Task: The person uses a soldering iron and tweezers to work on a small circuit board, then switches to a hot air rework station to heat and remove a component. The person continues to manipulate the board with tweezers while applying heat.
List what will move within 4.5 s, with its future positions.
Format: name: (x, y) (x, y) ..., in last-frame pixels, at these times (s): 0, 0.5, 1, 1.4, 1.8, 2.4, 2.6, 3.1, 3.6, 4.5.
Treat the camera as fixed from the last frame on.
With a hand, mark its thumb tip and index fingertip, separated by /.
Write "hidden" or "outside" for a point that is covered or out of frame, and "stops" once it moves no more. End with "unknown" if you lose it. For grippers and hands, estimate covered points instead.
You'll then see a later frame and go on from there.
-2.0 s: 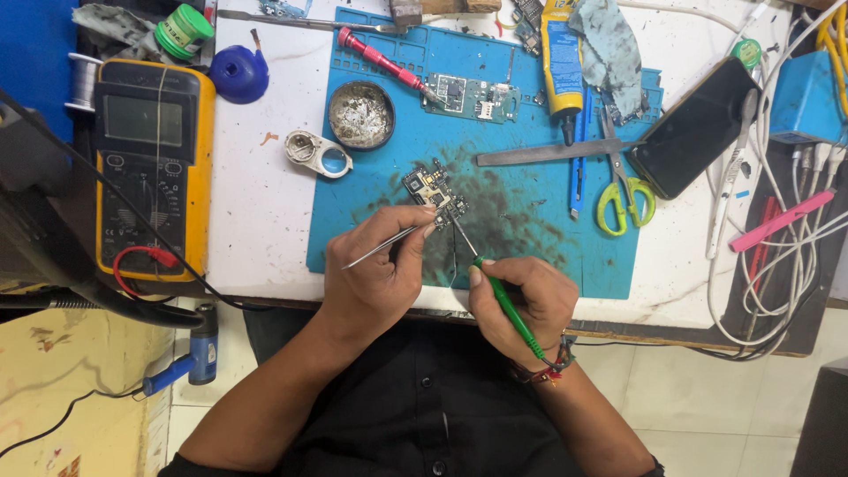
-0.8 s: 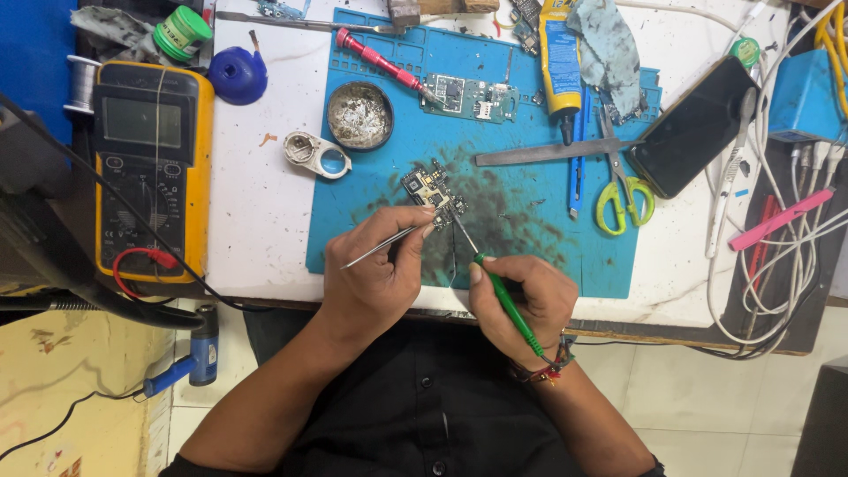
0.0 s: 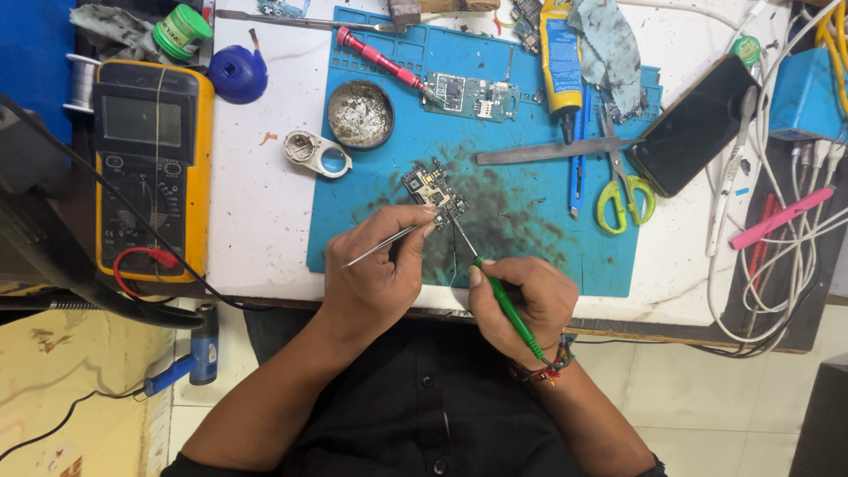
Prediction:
green-handled soldering iron: (498, 291) (500, 292) (518, 283) (485, 256) (469, 252) (488, 219) (528, 234) (521, 280) stops
metal tweezers: (390, 241) (389, 241) (387, 242) (351, 248) (338, 258) (339, 246) (363, 237) (386, 229) stops
small black and gold circuit board: (432, 192) (432, 192) (433, 195) (431, 203) (435, 213) (448, 187) (452, 187) (454, 183) stops
left hand: (427, 224)/(423, 214) (427, 226)/(423, 215) (426, 227)/(422, 217) (400, 232)/(389, 219) (389, 245)/(371, 230) (389, 236)/(374, 219) (414, 229)/(412, 213) (427, 213)/(424, 202) stops
right hand: (476, 269)/(489, 268) (479, 268)/(491, 269) (495, 259)/(500, 246) (457, 248)/(471, 205) (443, 263)/(451, 196) (447, 216)/(473, 165) (521, 242)/(529, 180) (499, 261)/(504, 249) stops

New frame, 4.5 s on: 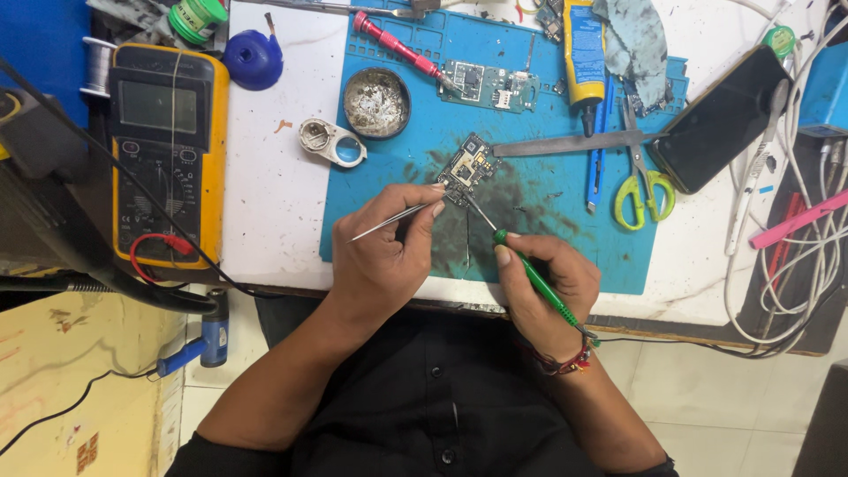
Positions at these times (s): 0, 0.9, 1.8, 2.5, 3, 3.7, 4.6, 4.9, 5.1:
green-handled soldering iron: (527, 268) (528, 269) (528, 269) (528, 268) (527, 270) (529, 267) (528, 267) (547, 256) (528, 237)
metal tweezers: (395, 217) (394, 218) (395, 217) (395, 216) (395, 216) (397, 216) (396, 216) (387, 211) (356, 203)
left hand: (436, 204)/(432, 193) (436, 205)/(432, 194) (436, 205)/(432, 194) (436, 204)/(432, 194) (438, 204)/(433, 193) (438, 203)/(433, 191) (438, 202)/(433, 190) (431, 202)/(428, 190) (407, 194)/(399, 180)
right hand: (505, 248)/(511, 238) (507, 247)/(512, 239) (509, 248)/(514, 239) (505, 247)/(511, 239) (506, 247)/(511, 239) (507, 247)/(512, 239) (508, 248)/(513, 240) (521, 245)/(521, 223) (479, 231)/(513, 196)

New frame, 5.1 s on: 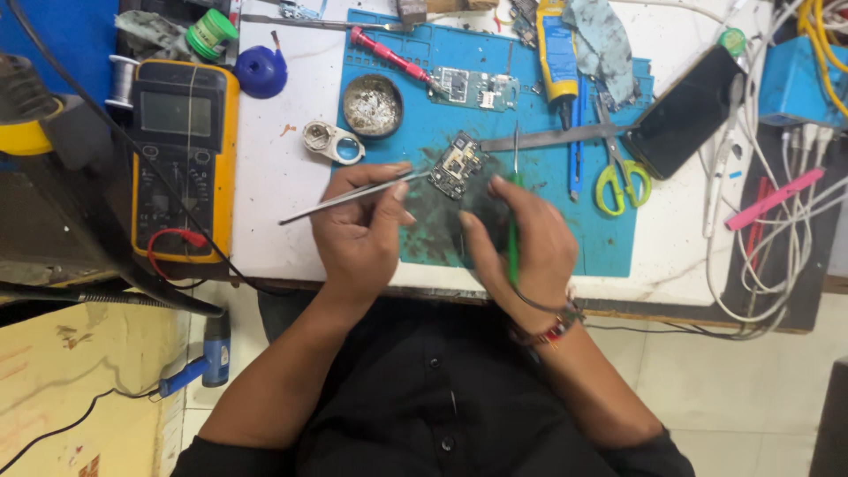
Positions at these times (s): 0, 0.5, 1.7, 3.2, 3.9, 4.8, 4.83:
green-handled soldering iron: (513, 220) (461, 197) (515, 264) (501, 261) stops
metal tweezers: (354, 196) (333, 209) (392, 217) (391, 205) (392, 210) stops
small black and gold circuit board: (457, 164) (441, 168) (432, 172) (436, 166) stops
left hand: (400, 187)/(392, 174) (379, 196)/(366, 184) (429, 202)/(430, 187) (430, 193)/(428, 180) stops
right hand: (468, 218)/(496, 183) (434, 205)/(445, 159) (499, 250)/(506, 235) (483, 244)/(496, 239) stops

